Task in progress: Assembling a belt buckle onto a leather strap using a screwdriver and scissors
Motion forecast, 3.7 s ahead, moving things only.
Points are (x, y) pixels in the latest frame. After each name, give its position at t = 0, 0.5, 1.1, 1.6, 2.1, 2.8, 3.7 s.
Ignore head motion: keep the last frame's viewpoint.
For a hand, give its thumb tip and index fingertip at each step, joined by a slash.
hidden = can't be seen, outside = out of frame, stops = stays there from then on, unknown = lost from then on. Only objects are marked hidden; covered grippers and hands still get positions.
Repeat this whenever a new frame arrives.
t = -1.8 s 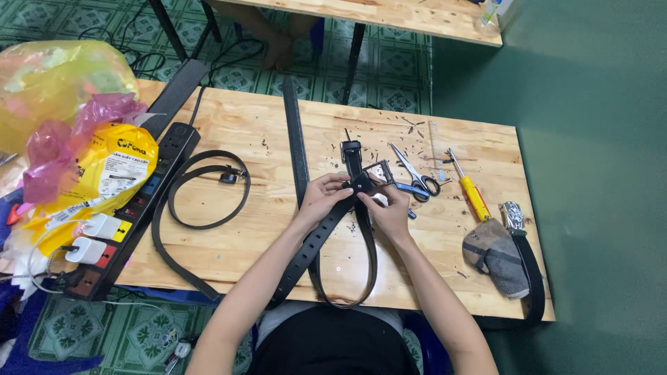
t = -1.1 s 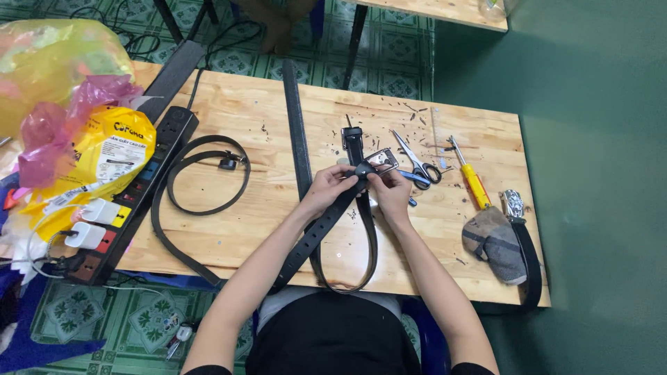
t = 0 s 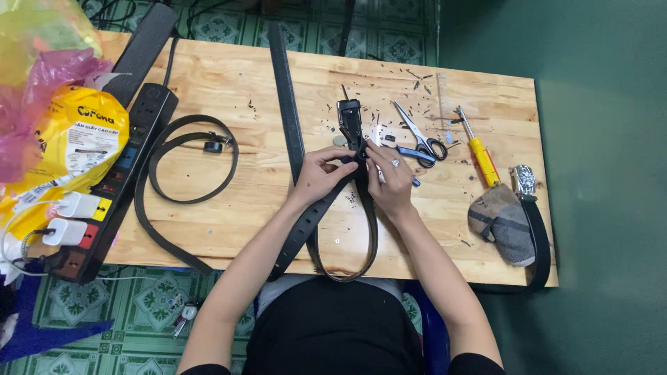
left hand: (356, 165)/(356, 152) (354, 163)/(357, 150) (357, 167)/(361, 154) (355, 165)/(349, 133) (355, 166)/(349, 134) (351, 157)/(342, 141) (344, 149)/(342, 145)
right hand: (368, 156)/(364, 150) (362, 161)/(366, 154) (368, 159)/(368, 157) (358, 159)/(357, 158) (357, 158)/(355, 156) (352, 162)/(352, 156) (348, 160)/(344, 159)

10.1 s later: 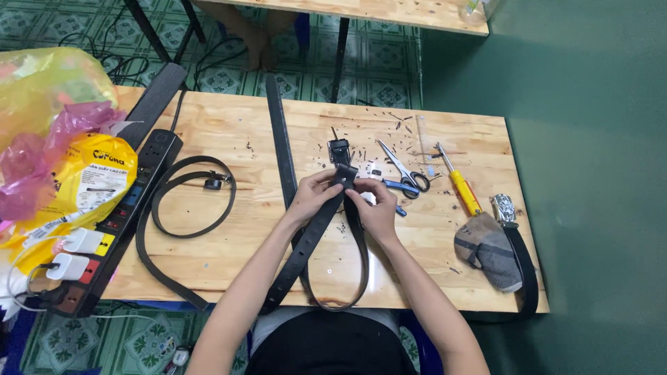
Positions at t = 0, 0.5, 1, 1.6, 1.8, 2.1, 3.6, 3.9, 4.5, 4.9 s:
left hand: (343, 187)/(342, 171) (339, 182)/(335, 170) (343, 188)/(337, 172) (343, 191)/(338, 174) (347, 195)/(342, 183) (346, 193)/(343, 186) (341, 196)/(336, 182) (340, 195)/(336, 178) stops

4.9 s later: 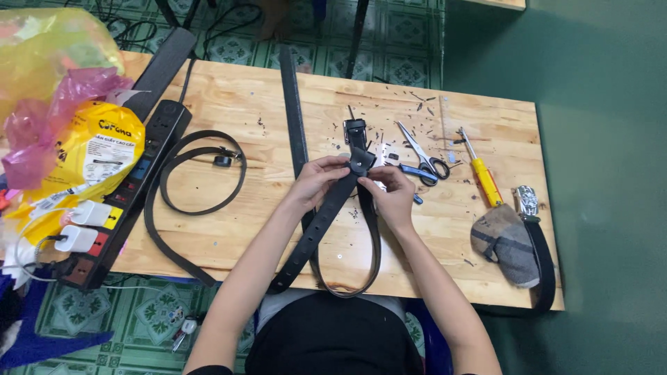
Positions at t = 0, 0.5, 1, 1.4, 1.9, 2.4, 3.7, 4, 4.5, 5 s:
left hand: (351, 171)/(348, 157) (353, 171)/(347, 158) (351, 168)/(347, 157) (352, 172)/(347, 156) (351, 170)/(349, 158) (351, 170)/(349, 157) (354, 169)/(353, 157) (349, 166)/(356, 158) (359, 186)/(357, 162) (361, 188)/(360, 162)
right hand: (360, 180)/(372, 169) (359, 177)/(371, 167) (363, 178)/(373, 170) (360, 177)/(369, 170) (364, 179)/(372, 167) (364, 179)/(371, 169) (357, 183)/(361, 171) (370, 172)/(373, 161) (389, 167)/(387, 152) (385, 170)/(388, 148)

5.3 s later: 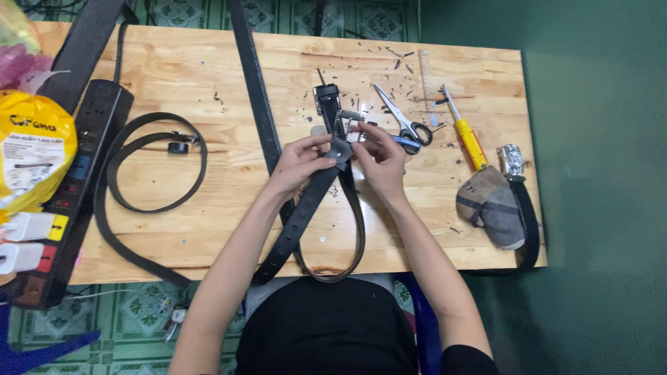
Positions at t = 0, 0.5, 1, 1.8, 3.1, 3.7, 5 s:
black perforated belt with buckle: (301, 211) (287, 206) (286, 207) (278, 207) stops
yellow-handled screwdriver: (464, 131) (468, 145) (464, 115) (395, 116) (363, 164) stops
left hand: (340, 164)/(334, 136) (309, 154)/(312, 125) (311, 148)/(312, 123) (291, 125)/(298, 118) (309, 130)/(301, 123) stops
right hand: (355, 144)/(361, 121) (427, 131)/(454, 110) (454, 134)/(471, 117) (400, 132)/(399, 112) (366, 172)/(369, 156) (368, 170)/(371, 156) (364, 171)/(377, 155)

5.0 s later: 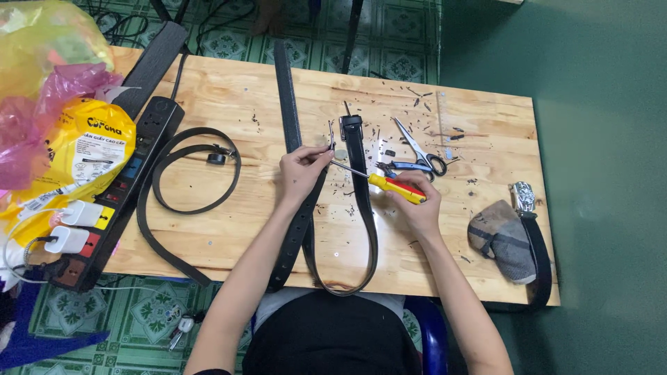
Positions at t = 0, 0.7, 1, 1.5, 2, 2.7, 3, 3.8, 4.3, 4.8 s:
right hand: (384, 191)/(397, 178) (393, 187)/(410, 160) (413, 176)/(412, 158) (406, 182)/(420, 155) (410, 173)/(405, 162) (423, 174)/(408, 168) (414, 174)/(406, 167) (408, 181)/(416, 160) (423, 173)/(413, 165) (416, 175)/(408, 168)

